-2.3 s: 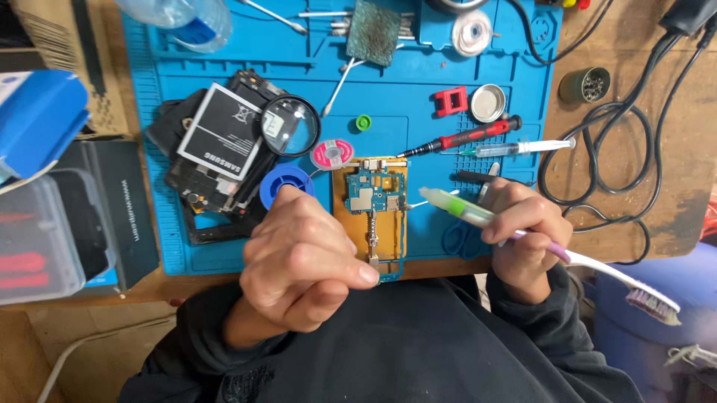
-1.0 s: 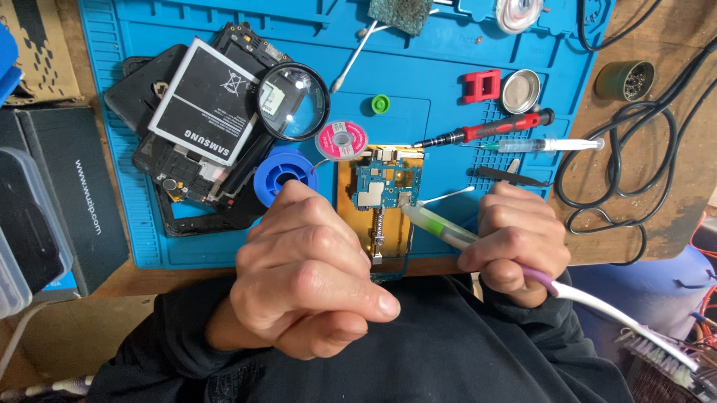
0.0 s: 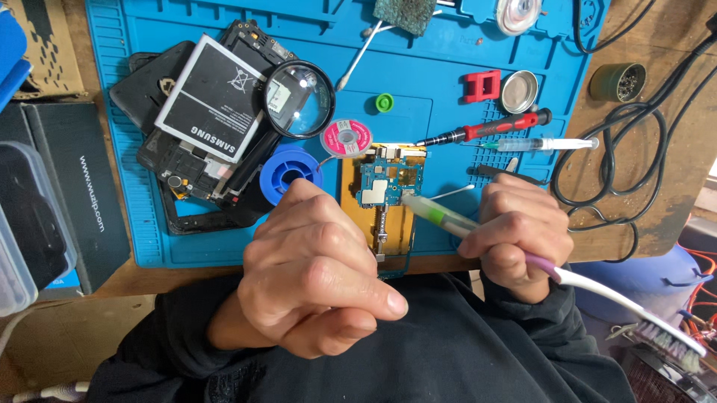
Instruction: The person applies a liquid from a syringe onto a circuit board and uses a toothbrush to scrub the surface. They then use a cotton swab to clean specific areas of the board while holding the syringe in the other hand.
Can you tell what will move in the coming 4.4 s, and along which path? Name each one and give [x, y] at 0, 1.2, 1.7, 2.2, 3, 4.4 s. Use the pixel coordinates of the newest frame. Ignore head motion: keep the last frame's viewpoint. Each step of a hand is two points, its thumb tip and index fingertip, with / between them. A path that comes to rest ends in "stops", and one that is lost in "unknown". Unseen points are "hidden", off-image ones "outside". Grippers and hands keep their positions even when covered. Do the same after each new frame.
purple and white toothbrush: [605, 293] [619, 281] [609, 277] [613, 278] [607, 287] [606, 283]
left hand: [366, 319]/[401, 301] [370, 313]/[404, 299] [374, 310]/[407, 297] stops
right hand: [504, 253]/[463, 245] [521, 242]/[475, 238] [512, 242]/[467, 234] stops

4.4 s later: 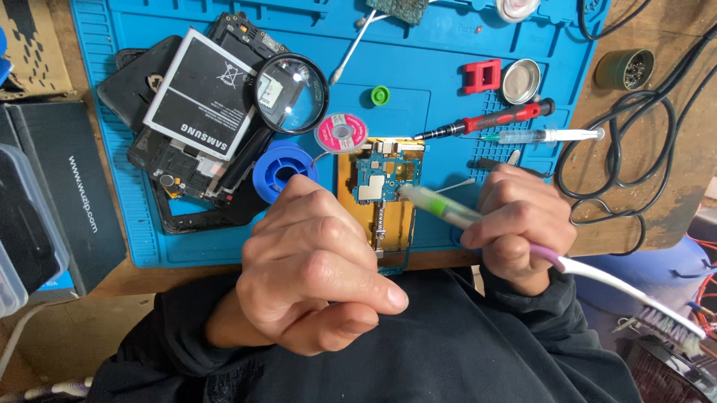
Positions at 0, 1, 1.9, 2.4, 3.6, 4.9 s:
flux syringe with green label: [441, 207] [456, 223] [448, 219] [448, 219] [439, 214] [440, 212]
purple and white toothbrush: [609, 281] [600, 316] [576, 314] [584, 312] [612, 278] [610, 268]
left hand: [368, 311]/[401, 293] [367, 311]/[400, 293] [370, 310]/[399, 292] [372, 310]/[401, 292] [356, 314]/[393, 297] [347, 315]/[389, 301]
right hand: [511, 244]/[464, 233] [515, 278]/[472, 257] [499, 273]/[459, 254] [502, 272]/[461, 252] [511, 245]/[468, 241] [513, 237]/[479, 242]

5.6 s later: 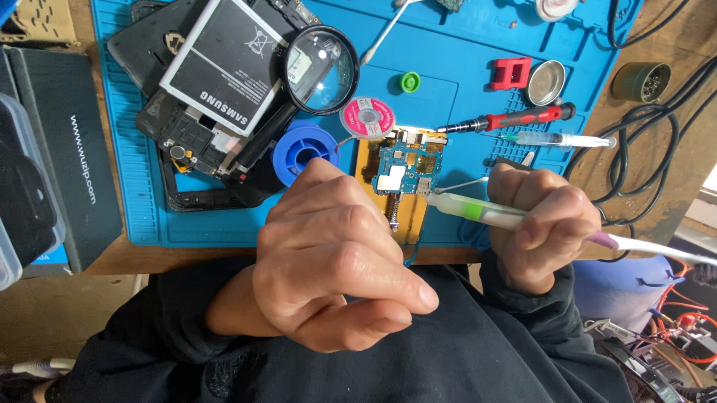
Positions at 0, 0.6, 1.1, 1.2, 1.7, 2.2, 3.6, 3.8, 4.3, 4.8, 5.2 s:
flux syringe with green label: [478, 212] [473, 209] [475, 208] [477, 207] [514, 197] [468, 243] [465, 246] [470, 226] [529, 222] [527, 226] [526, 219]
purple and white toothbrush: [648, 247] [644, 255] [642, 253] [643, 250] [638, 292] [575, 337] [477, 293] [522, 288] [595, 278] stops
left hand: [403, 309]/[431, 296] [404, 307]/[432, 295] [402, 311]/[431, 297] [401, 309]/[430, 296] [427, 312]/[444, 293] [474, 301]/[456, 248] [523, 305]/[510, 246] [525, 287]/[510, 225] [395, 26]/[384, 13] [367, 2]/[371, 2] [368, 4]/outside
right hand: [581, 223]/[527, 239] [569, 229]/[517, 236] [574, 231]/[519, 233] [588, 229]/[523, 231] [591, 237]/[553, 238] [540, 315]/[497, 286] [438, 272]/[452, 212] [492, 264]/[485, 211] [568, 251]/[540, 207] [569, 254]/[540, 208] [564, 250]/[537, 204]

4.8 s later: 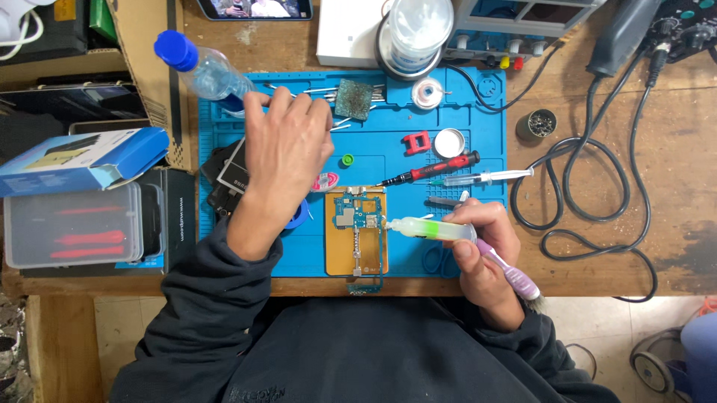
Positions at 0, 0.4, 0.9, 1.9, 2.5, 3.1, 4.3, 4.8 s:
purple and white toothbrush: [505, 266] [506, 265] [511, 264] [498, 279] [488, 281] stops
left hand: [320, 128]/[319, 128] [323, 129]/[321, 127] [321, 128]/[321, 125] [338, 196]/[342, 189] [341, 190]/[342, 187] [346, 194]/[344, 188] [347, 193]/[349, 192] [343, 196]/[345, 194]
right hand: [460, 242]/[448, 219] [459, 241]/[447, 217] [463, 239]/[454, 217] [450, 237]/[460, 217] stops

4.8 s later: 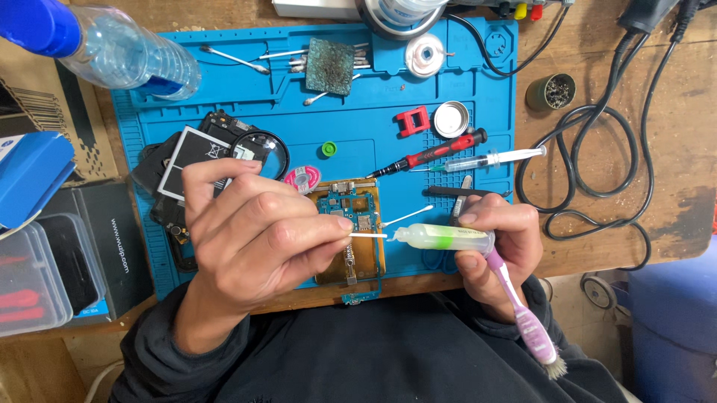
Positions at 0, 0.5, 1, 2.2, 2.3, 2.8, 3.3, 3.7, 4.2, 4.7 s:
flux syringe with green label: [445, 238] [444, 238] [443, 239] [441, 242] [440, 242] [451, 234] [460, 234] [460, 242] stops
purple and white toothbrush: [520, 309] [514, 309] [512, 310] [510, 312] [510, 312] [524, 302] [537, 304] [538, 312] stops
white cotton swab: [364, 235] [368, 236] [368, 234] [368, 238] [367, 239] [339, 217] [344, 222] stops
left hand: [346, 233]/[345, 223] [352, 233]/[350, 222] [346, 229]/[350, 221] [347, 232]/[353, 224] [351, 233]/[352, 224] [326, 215]/[320, 205] [327, 204]/[324, 227] [326, 201]/[326, 225] [320, 203]/[328, 226] [324, 209]/[324, 232]
right hand: [467, 256]/[471, 225] [464, 256]/[469, 224] [464, 257]/[472, 226] [464, 259]/[469, 227] [463, 258]/[469, 227] [471, 251]/[481, 223] [473, 245]/[490, 219] [474, 250]/[486, 223] stops

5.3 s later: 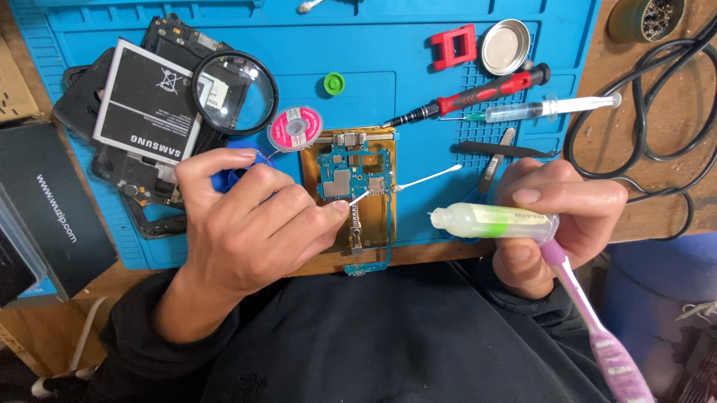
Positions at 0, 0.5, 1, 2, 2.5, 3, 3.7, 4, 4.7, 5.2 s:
white cotton swab: [356, 200] [353, 188] [356, 200] [366, 176] [367, 175] [360, 177] [365, 186] [369, 194] [362, 195] [363, 190]
left hand: [338, 184]/[329, 215] [336, 177]/[329, 199] [333, 185]/[326, 213] [319, 147]/[338, 181] [302, 146]/[341, 182] [285, 147]/[333, 184] [328, 154]/[336, 192] [321, 161]/[342, 200] [325, 166]/[325, 204] [330, 160]/[327, 194]

